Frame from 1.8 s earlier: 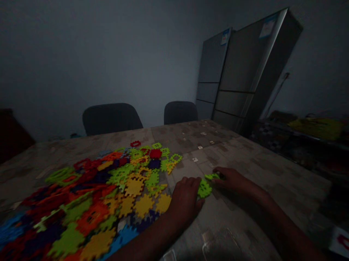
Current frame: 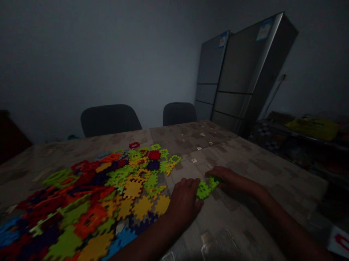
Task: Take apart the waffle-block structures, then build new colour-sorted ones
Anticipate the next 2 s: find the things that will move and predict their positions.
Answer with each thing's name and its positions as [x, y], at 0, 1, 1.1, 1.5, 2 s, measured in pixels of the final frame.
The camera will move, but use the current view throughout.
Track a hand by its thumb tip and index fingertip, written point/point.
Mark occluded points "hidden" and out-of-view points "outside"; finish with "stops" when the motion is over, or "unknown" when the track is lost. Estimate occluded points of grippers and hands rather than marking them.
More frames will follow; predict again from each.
right hand: [221, 185]/[206, 178] [212, 178]/[210, 174] [212, 178]/[210, 174] [216, 172]/[212, 169] [217, 175]/[212, 172]

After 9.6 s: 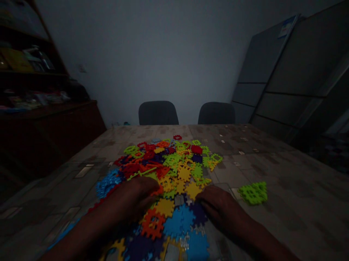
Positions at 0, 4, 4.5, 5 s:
left hand: [153, 195]/[152, 201] [145, 188]/[154, 184] unknown
right hand: [202, 202]/[197, 206] [207, 197]/[202, 204] [208, 194]/[201, 195] [209, 193]/[202, 193]

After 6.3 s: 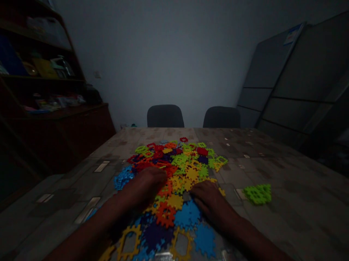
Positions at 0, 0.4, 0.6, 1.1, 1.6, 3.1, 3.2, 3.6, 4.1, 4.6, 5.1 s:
solid green square waffle block: hidden hidden hidden [160, 193] [160, 193] [160, 193] [160, 193] [165, 195] [171, 198] [172, 197] [172, 205]
right hand: [196, 197]/[189, 195] [194, 196]/[188, 195] [197, 194]/[190, 192] [202, 190]/[199, 197] [209, 184]/[203, 187] [204, 194]/[202, 200] [206, 191]/[203, 195] [221, 176]/[214, 175] [201, 193]/[193, 193] [190, 200]/[182, 195] [194, 191]/[185, 186]

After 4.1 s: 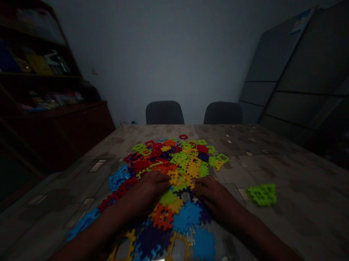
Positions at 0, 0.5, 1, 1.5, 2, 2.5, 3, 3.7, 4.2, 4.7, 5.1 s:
solid green square waffle block: [169, 199] [170, 197] [170, 206] [168, 201] [168, 204] [159, 182] [162, 188] [159, 181] [161, 188] [159, 184] [161, 194]
green toothed waffle piece: hidden hidden hidden hidden hidden [204, 172] [204, 172] [204, 172] [208, 173] [219, 197] [220, 201]
left hand: [162, 191]/[173, 191] [164, 209]/[167, 197] [158, 216]/[173, 187] [157, 208]/[169, 187] [164, 211]/[171, 197] [158, 191]/[164, 173] [157, 198]/[162, 179] [158, 189]/[161, 172] [155, 197]/[160, 183] [156, 194]/[161, 176] [152, 205]/[165, 184]
right hand: [201, 194]/[192, 194] [189, 201]/[181, 196] [193, 192]/[184, 187] [181, 209]/[176, 203] [193, 193]/[188, 197] [213, 181]/[205, 182] [223, 173]/[216, 171] [209, 187]/[204, 183] [217, 178]/[211, 172] [222, 186]/[219, 189] [191, 182]/[186, 178]

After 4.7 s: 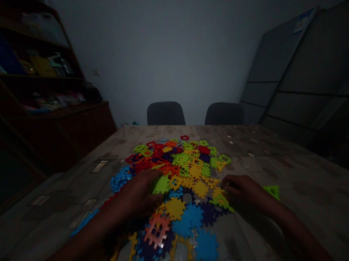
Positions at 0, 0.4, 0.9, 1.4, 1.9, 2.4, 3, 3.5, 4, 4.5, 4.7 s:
solid green square waffle block: [161, 185] [163, 196] [156, 194] [185, 218] [189, 221] [187, 217] [186, 214] [189, 216] [187, 219] outside [187, 241]
green toothed waffle piece: [221, 199] [222, 203] [224, 208] [225, 213] [223, 214] [232, 208] [229, 205] [228, 202] [232, 202] [236, 203] [236, 203]
left hand: [158, 195]/[163, 177] [153, 207]/[166, 185] [147, 205]/[160, 183] [178, 230]/[190, 203] [183, 232]/[196, 209] [182, 230]/[192, 204] [180, 221]/[186, 201] [184, 228]/[192, 206] [187, 234]/[190, 207] outside/[189, 251] [183, 257]/[189, 230]
right hand: [224, 188]/[222, 190] [193, 184]/[187, 180] [200, 181]/[198, 180] [231, 201]/[224, 200] [226, 208]/[220, 214] [237, 204]/[229, 198] [235, 203]/[232, 201] [229, 201]/[234, 205] [217, 226]/[212, 215] [189, 242]/[187, 221] [185, 218]/[184, 205]

